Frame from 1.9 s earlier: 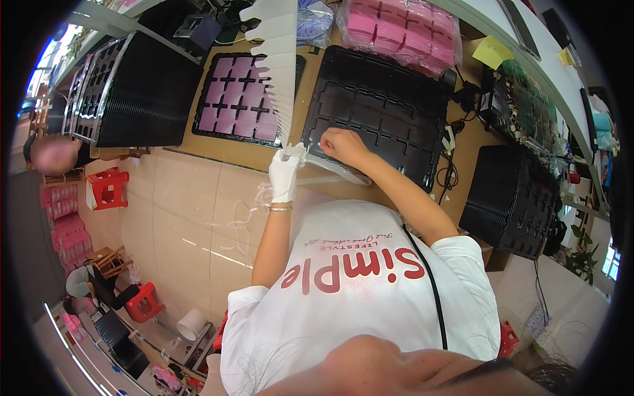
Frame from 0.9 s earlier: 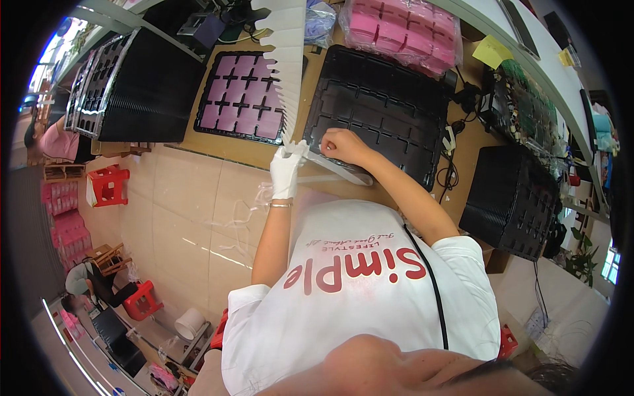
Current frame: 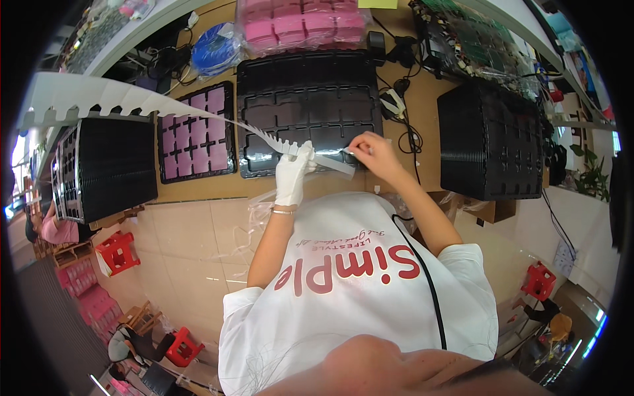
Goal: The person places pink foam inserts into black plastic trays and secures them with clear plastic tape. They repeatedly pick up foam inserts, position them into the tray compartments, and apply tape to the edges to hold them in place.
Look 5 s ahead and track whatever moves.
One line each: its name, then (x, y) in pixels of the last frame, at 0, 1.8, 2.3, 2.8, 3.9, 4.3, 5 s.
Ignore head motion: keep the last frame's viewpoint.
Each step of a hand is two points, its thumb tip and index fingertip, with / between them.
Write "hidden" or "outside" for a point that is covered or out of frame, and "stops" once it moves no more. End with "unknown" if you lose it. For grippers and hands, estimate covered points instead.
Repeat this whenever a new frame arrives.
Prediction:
long serrated strip of tape tabs: (213, 116) (146, 129) stops
pink foam insert sheet: hidden hidden hidden (297, 32) (307, 107) (309, 111) (309, 115)
left hand: (309, 145)/(310, 150) (226, 139)/(223, 132) (289, 61)/(287, 58) (322, 47)/(318, 37) (258, 146)/(252, 159) (250, 142)/(238, 149) (268, 87)/(262, 74)
right hand: (349, 155)/(352, 151) (394, 151)/(394, 149) (322, 33)/(321, 28) (314, 10)/(317, 6) (359, 132)/(369, 121) (366, 132)/(379, 120) (344, 80)/(350, 64)

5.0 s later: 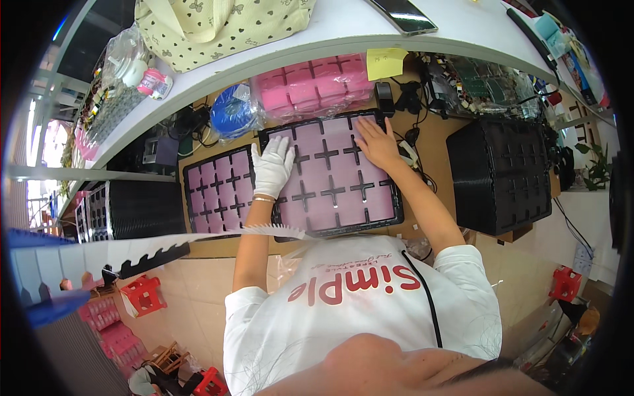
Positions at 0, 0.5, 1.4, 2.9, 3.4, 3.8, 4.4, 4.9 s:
long serrated strip of tape tabs: (203, 237) (203, 237) (203, 237) (203, 237) (203, 237) (225, 242) (212, 251) (213, 240)
black plastic tray: (330, 172) (330, 172) (330, 172) (222, 193) stops
pink foam insert sheet: (330, 172) (330, 172) (331, 171) (222, 193) stops
left hand: (290, 153)/(282, 139) (300, 223)/(301, 210) (268, 226)/(265, 219) (246, 207)/(234, 196) (259, 205)/(255, 193) (301, 221)/(305, 219) (284, 223)/(286, 224) (285, 214)/(286, 216)
right hand: (359, 139)/(363, 122) (382, 208)/(378, 198) (370, 114)/(370, 109) (431, 187)/(428, 178) (418, 181)/(414, 173) (332, 217)/(329, 210) (305, 191)/(306, 189) (280, 138)/(283, 136)

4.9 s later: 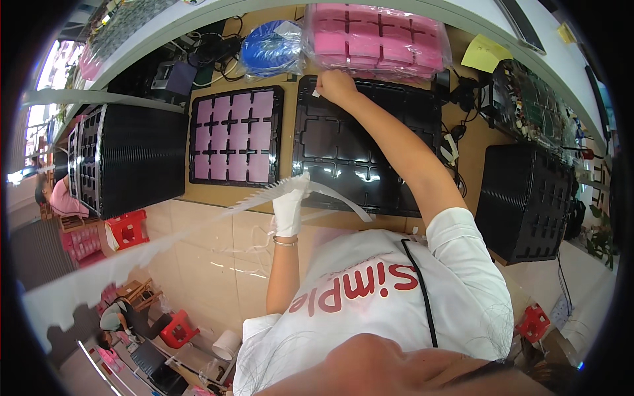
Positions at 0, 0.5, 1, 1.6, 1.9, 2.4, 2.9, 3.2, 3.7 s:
long serrated strip of tape tabs: (233, 211) (232, 207) (227, 210) (229, 208) (230, 192) (326, 207) (363, 197) (381, 192) (370, 182)
small white tape tab: (316, 93) (318, 93) (318, 91) (319, 94) (336, 115) hidden hidden hidden hidden
small white tape tab: hidden hidden hidden hidden hidden (343, 174) (402, 120) (422, 104) (422, 103)
left hand: (307, 176)/(307, 179) (307, 178)/(306, 179) (307, 177)/(307, 179) (305, 178)/(305, 177) (305, 173)/(306, 183) (330, 162)/(334, 173) (332, 160)/(335, 170) (334, 162)/(335, 175) (331, 160)/(332, 174)
right hand: (318, 90)/(321, 88) (320, 91)/(323, 87) (320, 89)/(323, 86) (319, 96)/(322, 95) (334, 115)/(333, 112) (343, 180)/(346, 175) (401, 124)/(405, 122) (424, 103)/(429, 102) (423, 100)/(429, 99)

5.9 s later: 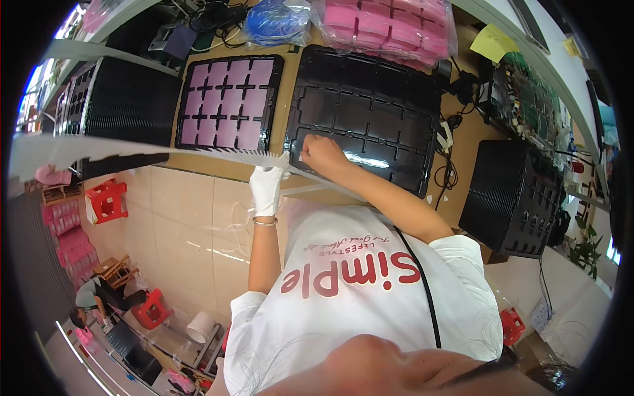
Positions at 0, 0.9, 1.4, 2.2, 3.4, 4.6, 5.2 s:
long serrated strip of tape tabs: (193, 152) (222, 137) (273, 138) (301, 146) (315, 148) (293, 217) (282, 133)
small white tape tab: hidden hidden (359, 174) (407, 175) (407, 174) hidden hidden
left hand: (286, 156)/(284, 160) (302, 155)/(302, 159) (345, 151)/(342, 158) (340, 154)/(336, 163) (341, 156)/(336, 162) (271, 208)/(266, 210) (265, 220)/(260, 216)
right hand: (303, 154)/(308, 149) (319, 158)/(319, 154) (369, 175)/(372, 173) (409, 172)/(415, 173) (408, 173)/(414, 173) (449, 227)/(451, 225) (401, 38)/(399, 34)

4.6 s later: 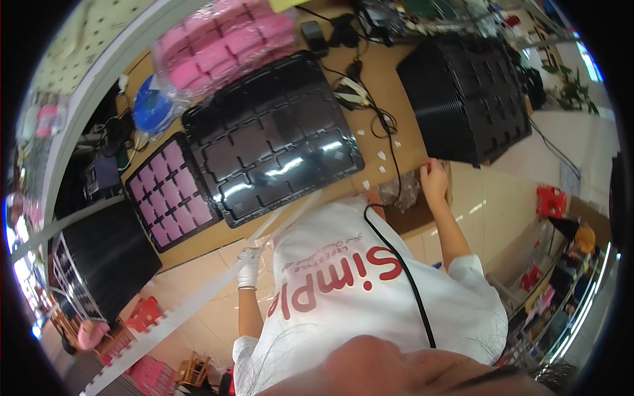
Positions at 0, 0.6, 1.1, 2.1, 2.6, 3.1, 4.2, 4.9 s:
long serrated strip of tape tabs: (208, 292) (143, 291) stops
pink foam insert sheet: hidden (223, 38) (224, 38) (267, 121) (273, 133) (273, 131) (269, 138) (269, 138)
left hand: (260, 250)/(257, 253) (258, 265)/(254, 263) (184, 160)/(192, 159) (229, 187)/(230, 194) (234, 203)/(232, 205) (202, 176)/(189, 174) (200, 97)/(185, 98) (194, 96)/(194, 94)
right hand: (422, 167)/(423, 163) (251, 41)/(247, 38) (220, 15)/(228, 5) (340, 145)/(346, 132) (347, 157)/(354, 142) (347, 155)/(353, 143) (269, 64)/(268, 58) (214, 78)/(204, 74)

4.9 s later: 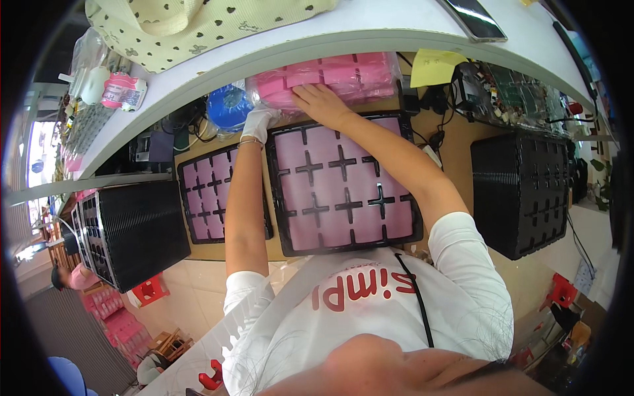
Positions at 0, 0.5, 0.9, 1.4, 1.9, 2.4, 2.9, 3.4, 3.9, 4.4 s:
left hand: (278, 110)/(277, 108) (277, 114)/(273, 112) (277, 114)/(277, 113) (276, 94)/(274, 91) (260, 110)/(259, 109) (319, 105)/(319, 97) (326, 107)/(331, 101) (332, 93)/(337, 89) (342, 99)/(335, 92) (339, 91)/(335, 91)
right hand: (307, 105)/(299, 97) (297, 103)/(286, 86) (296, 96)/(288, 83) (295, 80)/(293, 66) (331, 112)/(330, 99) (343, 106)/(344, 101) (338, 89)/(332, 80) (344, 82)/(334, 70) (347, 83)/(339, 70) (345, 77)/(337, 63)

